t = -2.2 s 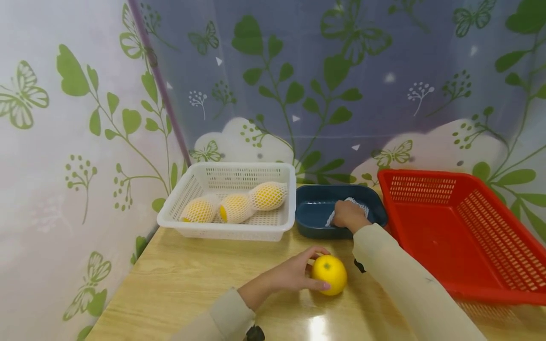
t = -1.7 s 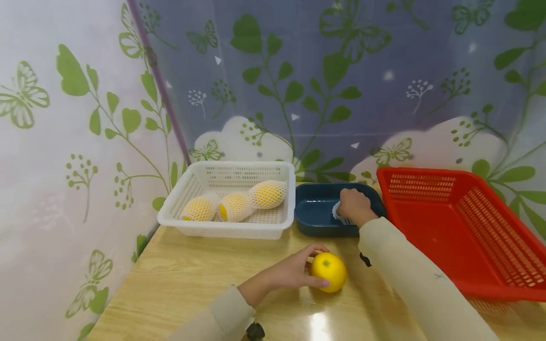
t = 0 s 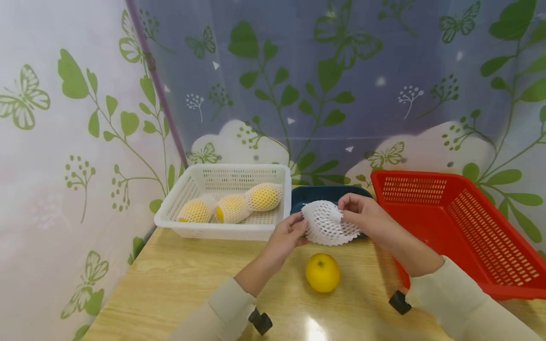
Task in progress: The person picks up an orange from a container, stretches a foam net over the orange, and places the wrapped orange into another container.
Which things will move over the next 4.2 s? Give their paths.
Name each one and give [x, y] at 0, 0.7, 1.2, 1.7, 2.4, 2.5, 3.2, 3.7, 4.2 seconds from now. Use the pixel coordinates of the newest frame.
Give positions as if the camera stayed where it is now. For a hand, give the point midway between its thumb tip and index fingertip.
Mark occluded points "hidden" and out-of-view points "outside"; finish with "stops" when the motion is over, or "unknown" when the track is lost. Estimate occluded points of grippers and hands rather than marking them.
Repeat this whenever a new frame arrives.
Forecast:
white foam net sleeve: [329, 223] [332, 230] [311, 245] [323, 235] [321, 244] [321, 244] [322, 260] [324, 267] [323, 268]
left hand: [305, 215] [303, 223] [306, 226] [303, 222] [306, 236] [305, 238] [304, 256] [306, 261] [308, 263]

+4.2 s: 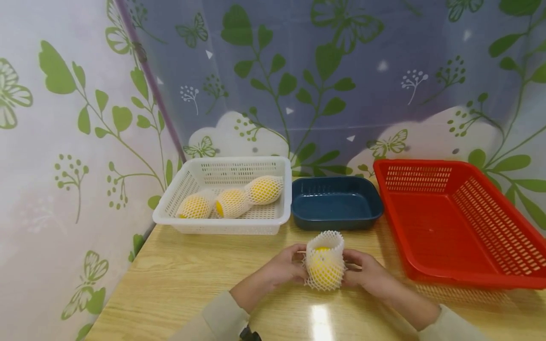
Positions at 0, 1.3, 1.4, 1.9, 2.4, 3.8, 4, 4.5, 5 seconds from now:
orange: [325, 268] [326, 244] [327, 243] [330, 246] [323, 246] [328, 250] [323, 247] [319, 247] [327, 246]
white foam net sleeve: [325, 261] [327, 233] [328, 232] [329, 236] [323, 242] [329, 246] [324, 247] [319, 243] [327, 242]
left hand: [310, 257] [310, 227] [311, 228] [310, 233] [306, 225] [307, 227] [306, 225] [303, 225] [308, 231]
right hand: [334, 258] [337, 229] [337, 228] [340, 226] [336, 230] stops

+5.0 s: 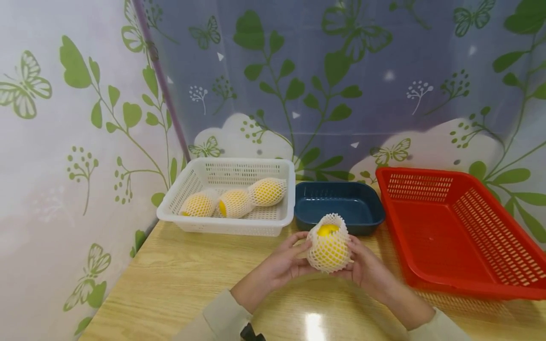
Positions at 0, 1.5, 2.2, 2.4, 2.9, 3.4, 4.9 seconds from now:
white foam net sleeve: [329, 245] [334, 250] [326, 247] [324, 247] [321, 250] [323, 253] [331, 259]
left hand: [310, 233] [314, 229] [319, 235] [317, 235] [314, 237] [316, 239] [321, 247]
right hand: [336, 233] [343, 236] [335, 237] [338, 238] [333, 237] [327, 242] [336, 244]

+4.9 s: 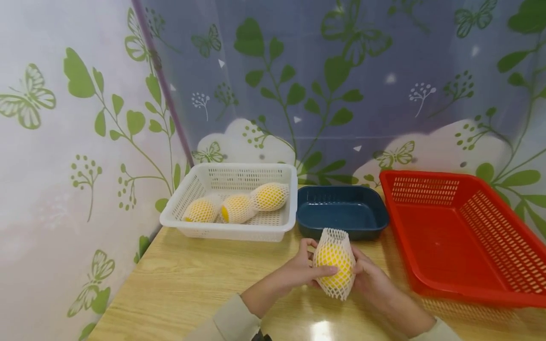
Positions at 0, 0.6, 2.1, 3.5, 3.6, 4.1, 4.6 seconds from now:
orange: [334, 264] [330, 259] [323, 253] [266, 202] [267, 205] [272, 212] hidden
white foam net sleeve: [334, 264] [330, 259] [323, 252] [268, 201] [269, 204] [275, 212] hidden
left hand: [324, 252] [317, 245] [316, 238] [268, 198] [268, 201] [270, 208] unknown
right hand: [339, 249] [335, 245] [330, 241] [284, 207] [283, 208] [283, 215] unknown

